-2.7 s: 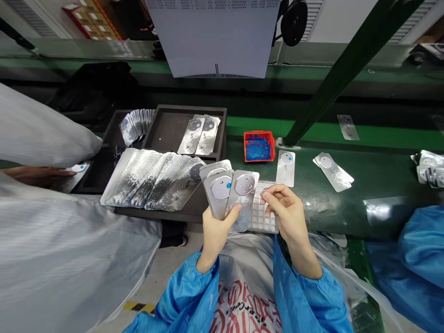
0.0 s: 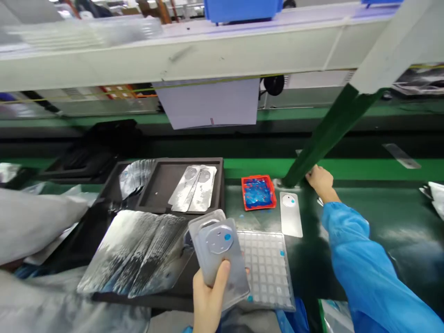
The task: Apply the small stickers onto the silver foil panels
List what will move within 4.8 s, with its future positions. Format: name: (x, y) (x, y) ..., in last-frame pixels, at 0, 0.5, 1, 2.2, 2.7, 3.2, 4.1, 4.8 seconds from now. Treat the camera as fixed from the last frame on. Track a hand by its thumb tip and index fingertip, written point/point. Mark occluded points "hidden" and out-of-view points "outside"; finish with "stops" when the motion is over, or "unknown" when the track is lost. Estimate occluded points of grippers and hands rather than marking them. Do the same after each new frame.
fanned stack of silver foil panels: (219, 256) (236, 251) (253, 246) (262, 277) (222, 258) (225, 258) (228, 257) (237, 259)
silver foil panel: hidden (346, 215) (271, 295) (268, 286) (233, 259) (235, 260) (239, 261) (248, 263)
right hand: (304, 172)/(305, 170) (353, 243)/(345, 223) (257, 313)/(263, 299) (291, 269)/(283, 273) (277, 211)/(278, 211) (278, 263)/(273, 264) (270, 278)/(272, 272) (258, 261)/(262, 257)

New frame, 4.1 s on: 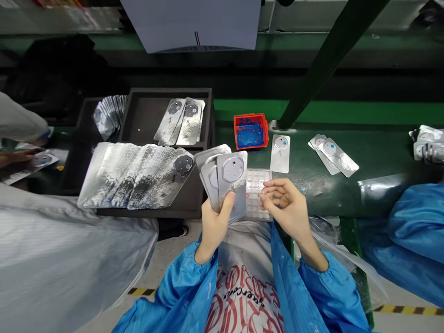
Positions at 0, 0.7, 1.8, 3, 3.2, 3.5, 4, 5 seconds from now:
fanned stack of silver foil panels: (222, 180) (230, 183) (206, 188) (224, 184) (224, 184) (220, 181) (166, 187) (185, 186)
silver foil panel: (232, 185) (240, 188) (232, 166) (178, 119) stops
silver foil panel: hidden hidden hidden (240, 189) (240, 189) (233, 182) (191, 183) (208, 183)
left hand: (237, 189)/(235, 192) (241, 196)/(242, 196) (215, 191)/(225, 192) (231, 194)/(232, 197) (231, 193)/(233, 195) (227, 189)/(229, 192) (182, 189)/(183, 192) (199, 189)/(198, 190)
right hand: (259, 195)/(261, 192) (250, 174)/(254, 177) (233, 142)/(243, 147) (248, 173)/(242, 177) (246, 175)/(243, 181) (237, 169)/(242, 174) (248, 146)/(245, 144) (227, 197)/(229, 201)

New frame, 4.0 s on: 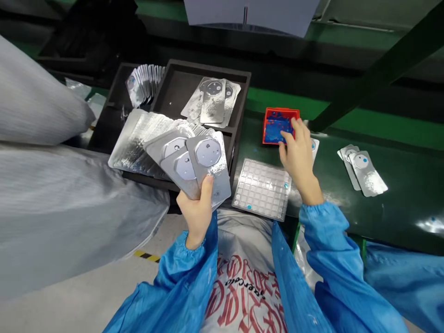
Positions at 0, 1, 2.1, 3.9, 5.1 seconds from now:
fanned stack of silver foil panels: (194, 166) (212, 169) (240, 176) hidden (238, 171)
silver foil panel: (210, 168) (227, 172) (249, 180) (203, 102) (203, 102)
left hand: (210, 171)/(207, 174) (225, 175)/(222, 176) (248, 187)/(249, 190) unknown
right hand: (276, 144)/(272, 140) (247, 190)/(248, 193) (265, 167)/(265, 166) (238, 205)/(238, 208) (260, 171)/(256, 175)

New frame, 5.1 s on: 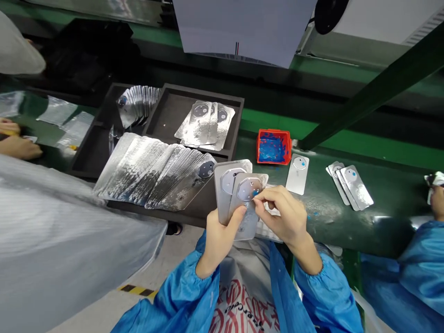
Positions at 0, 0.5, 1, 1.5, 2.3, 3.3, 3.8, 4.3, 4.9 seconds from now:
fanned stack of silver foil panels: (236, 196) (242, 199) (264, 202) (262, 202) (264, 206) hidden hidden (264, 200) (274, 206)
silver foil panel: (246, 205) (249, 209) (271, 211) (269, 210) (271, 217) (350, 229) hidden hidden hidden
silver foil panel: hidden hidden hidden hidden hidden hidden hidden (268, 203) (279, 207)
left hand: (243, 206)/(244, 213) (246, 199)/(251, 209) (270, 205)/(264, 207) (267, 202)/(262, 207) (272, 211)/(265, 210) unknown
right hand: (259, 197)/(256, 203) (291, 163)/(296, 171) (308, 193)/(312, 195) (318, 216)/(320, 213) (341, 254)/(330, 253) (347, 239)/(330, 233) unknown

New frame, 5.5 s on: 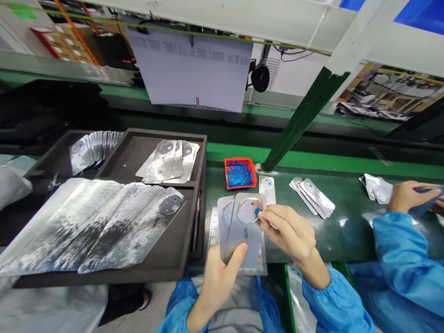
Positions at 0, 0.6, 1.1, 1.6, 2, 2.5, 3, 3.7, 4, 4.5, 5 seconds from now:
left hand: (248, 239)/(251, 250) (250, 240)/(255, 248) (248, 236)/(248, 242) (242, 237)/(242, 241) (249, 239)/(248, 248) (250, 243)/(250, 257) (245, 245)/(247, 254) (246, 246)/(254, 261) (245, 244)/(252, 260) (240, 244)/(246, 259) (242, 245)/(246, 258)
right hand: (263, 215)/(251, 218) (255, 209)/(254, 205) (253, 207)/(249, 213) (258, 208)/(250, 209) (260, 214)/(253, 221) (261, 213)/(259, 217) (261, 222)/(256, 223) (267, 216)/(254, 217) (255, 215)/(254, 215) (255, 213)/(248, 212) (260, 210)/(249, 208)

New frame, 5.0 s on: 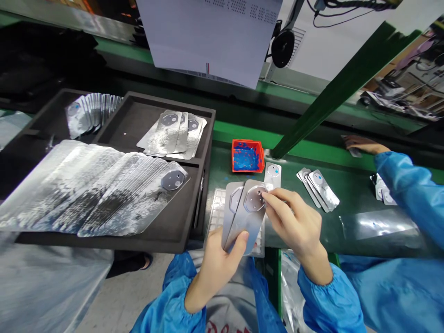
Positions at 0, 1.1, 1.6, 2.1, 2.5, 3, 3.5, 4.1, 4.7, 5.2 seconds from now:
fanned stack of silver foil panels: (242, 216) (184, 197) (161, 204) (194, 210) (227, 218) (231, 217) (235, 218) (219, 215) (207, 224) (228, 224)
silver foil panel: (248, 217) (186, 200) (167, 206) (203, 213) (231, 218) (235, 217) (241, 217) (249, 214) (167, 134) (167, 134)
left hand: (247, 229)/(250, 242) (202, 218)/(190, 200) (187, 224)/(181, 206) (205, 232)/(209, 220) (229, 234)/(234, 234) (231, 237)/(243, 232) (233, 237)/(245, 237) (226, 229)/(229, 229) (205, 228)/(211, 213) (227, 230)/(228, 212)
right hand: (271, 197)/(260, 193) (284, 256)/(280, 253) (207, 249)/(211, 250) (227, 230)/(226, 235) (249, 201)/(246, 198) (246, 203)/(249, 205) (247, 206)/(257, 206) (251, 183)/(256, 189) (220, 158)/(216, 152) (242, 199)/(237, 204)

